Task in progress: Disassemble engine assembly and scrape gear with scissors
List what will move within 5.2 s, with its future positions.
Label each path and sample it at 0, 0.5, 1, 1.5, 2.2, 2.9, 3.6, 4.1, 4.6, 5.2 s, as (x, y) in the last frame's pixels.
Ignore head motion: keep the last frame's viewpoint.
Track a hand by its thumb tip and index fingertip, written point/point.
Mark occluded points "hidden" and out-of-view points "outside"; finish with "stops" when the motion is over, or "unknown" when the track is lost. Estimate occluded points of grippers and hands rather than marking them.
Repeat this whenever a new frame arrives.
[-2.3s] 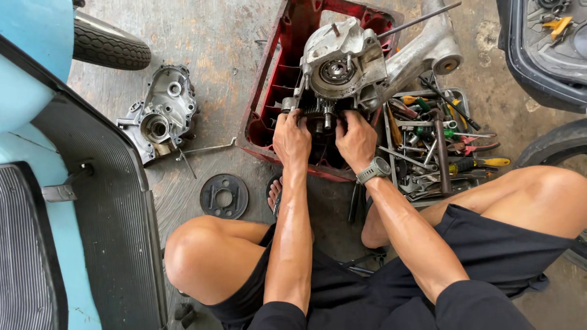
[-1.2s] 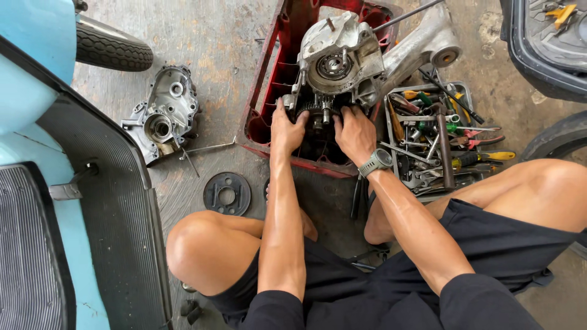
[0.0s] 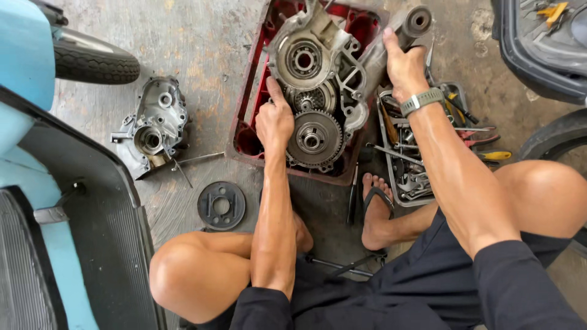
left hand: (270, 80)/(292, 118) (285, 75)/(296, 116) (282, 76)/(297, 114) (282, 78)/(292, 120) (284, 83)/(286, 101) (283, 86)/(286, 101) (284, 87)/(296, 104) (270, 90)/(286, 98) (292, 119)/(294, 124) (308, 106)/(305, 109)
right hand: (388, 27)/(412, 50) (395, 54)/(396, 75) (366, 113)/(376, 96) (298, 148)/(334, 109) (303, 147)/(334, 114) (313, 158)/(329, 123) (312, 146)/(328, 124) stops

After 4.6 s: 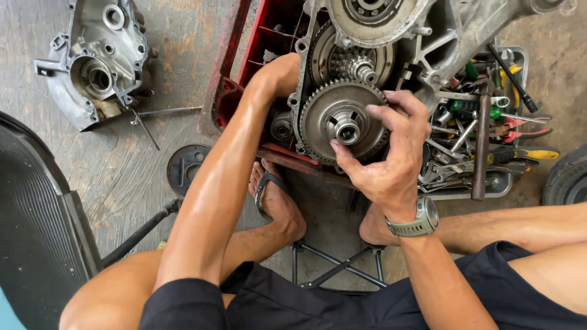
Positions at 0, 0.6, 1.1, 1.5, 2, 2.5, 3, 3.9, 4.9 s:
engine crankcase with gears: (378, 53) (380, 49) (380, 46) (379, 38) (379, 36) (385, 39) (384, 35) stops
left hand: (299, 76)/(301, 82) (329, 63)/(324, 67) outside outside outside outside outside outside outside
right hand: (335, 140)/(372, 109) (337, 141)/(371, 108) (334, 138)/(352, 115) (332, 137)/(352, 112) (332, 137)/(352, 111) (364, 92)/(386, 62) (353, 71)/(366, 59) (355, 81)/(371, 51) (329, 132)/(350, 111)

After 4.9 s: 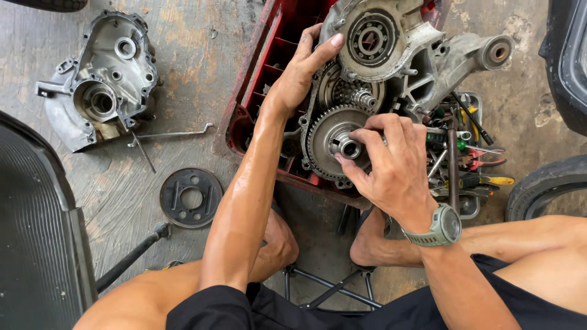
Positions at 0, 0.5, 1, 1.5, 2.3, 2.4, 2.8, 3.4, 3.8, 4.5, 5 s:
engine crankcase with gears: (381, 81) (378, 82) (377, 79) (374, 87) (410, 88) (407, 87) (398, 79) (395, 70) (409, 66) (392, 80) (389, 84)
black-handled scissors: hidden hidden hidden hidden (507, 83) (507, 83) (507, 83) (458, 70) (468, 60) outside (424, 147)
left hand: (338, 39)/(336, 30) (338, 39)/(336, 29) (337, 38)/(339, 26) (359, 48)/(323, 35) (392, 67)/outside (392, 71)/outside (389, 77)/outside (400, 66)/outside (406, 55)/outside (389, 55)/outside (377, 82)/outside
right hand: (338, 153)/(357, 136) (331, 149)/(363, 146) (340, 165)/(361, 138) (574, 156)/(578, 137) outside outside (516, 78)/(514, 76) (443, 76)/(454, 78) (461, 61)/(467, 62) (554, 73)/(574, 52) (396, 172)/(406, 133)

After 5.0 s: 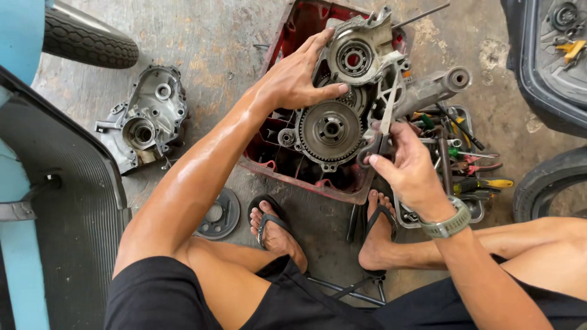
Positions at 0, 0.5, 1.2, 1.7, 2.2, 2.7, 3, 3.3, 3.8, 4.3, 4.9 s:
engine crankcase with gears: (358, 92) (354, 94) (363, 94) (367, 93) (367, 93) (367, 93) (366, 95) (371, 96) (374, 98) (371, 96) (369, 97)
black-handled scissors: (382, 131) (354, 167) (402, 185) (401, 192) (399, 187) (394, 182) (394, 178) (397, 183) (400, 183) (388, 184) (387, 182)
left hand: (347, 90)/(331, 26) (345, 91)/(329, 28) (353, 84)/(329, 27) (355, 77)/(328, 25) (354, 77)/(329, 27) (355, 79)/(326, 31) (355, 78)/(327, 30) (359, 102)/(330, 53) (371, 168)/(340, 95) (373, 161)/(339, 101) (375, 158)/(336, 112)
right hand: (370, 156)/(374, 126) (345, 190)/(349, 167) (393, 201)/(393, 174) (380, 210)/(385, 185) (370, 209)/(387, 189) (373, 212)/(377, 182) (392, 200)/(394, 192) (396, 192)/(401, 167) (400, 189)/(401, 184) (390, 188)/(392, 191) (390, 184)/(394, 193)

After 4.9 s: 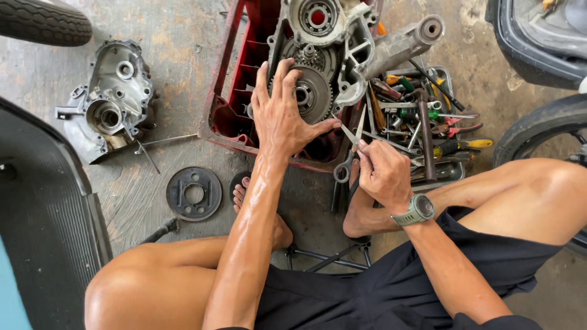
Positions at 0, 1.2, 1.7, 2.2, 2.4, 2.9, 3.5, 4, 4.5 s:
black-handled scissors: (355, 145) (359, 135) (357, 141) (355, 146) (359, 141) (377, 138) (377, 133) (376, 123) (414, 113)
left hand: (343, 121)/(300, 74) (342, 137)/(301, 69) (337, 141)/(300, 68) (305, 95)/(298, 71) (303, 94)/(298, 72) (336, 126)/(307, 74) (333, 114)/(314, 78) (288, 88)/(290, 59) (264, 75)/(284, 59)
right hand: (359, 147)/(364, 156) (363, 147)/(361, 151) (361, 151)/(361, 153) (361, 153)/(361, 155) (361, 151)/(363, 155) (381, 147)/(382, 149) (378, 144)/(382, 134) (340, 116)/(355, 132) (373, 108)/(385, 119)

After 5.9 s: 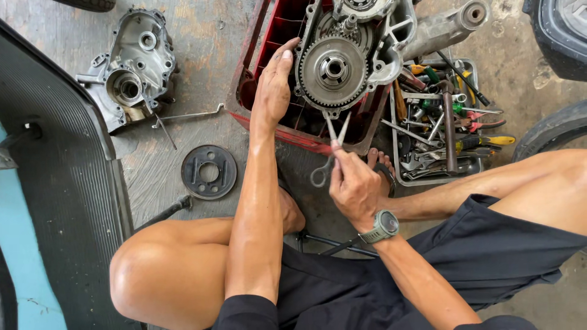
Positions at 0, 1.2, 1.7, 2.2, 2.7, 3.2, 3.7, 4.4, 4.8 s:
black-handled scissors: (336, 147) (353, 143) (355, 142) (358, 141) (357, 142) (357, 142) (357, 143) (372, 134) (374, 134)
right hand: (339, 160)/(335, 144) (351, 157)/(346, 145) (354, 156)/(349, 143) (358, 155)/(353, 141) (356, 157)/(352, 143) (358, 156)/(353, 142) (361, 157)/(355, 141) (370, 148)/(365, 135) (379, 146)/(369, 139)

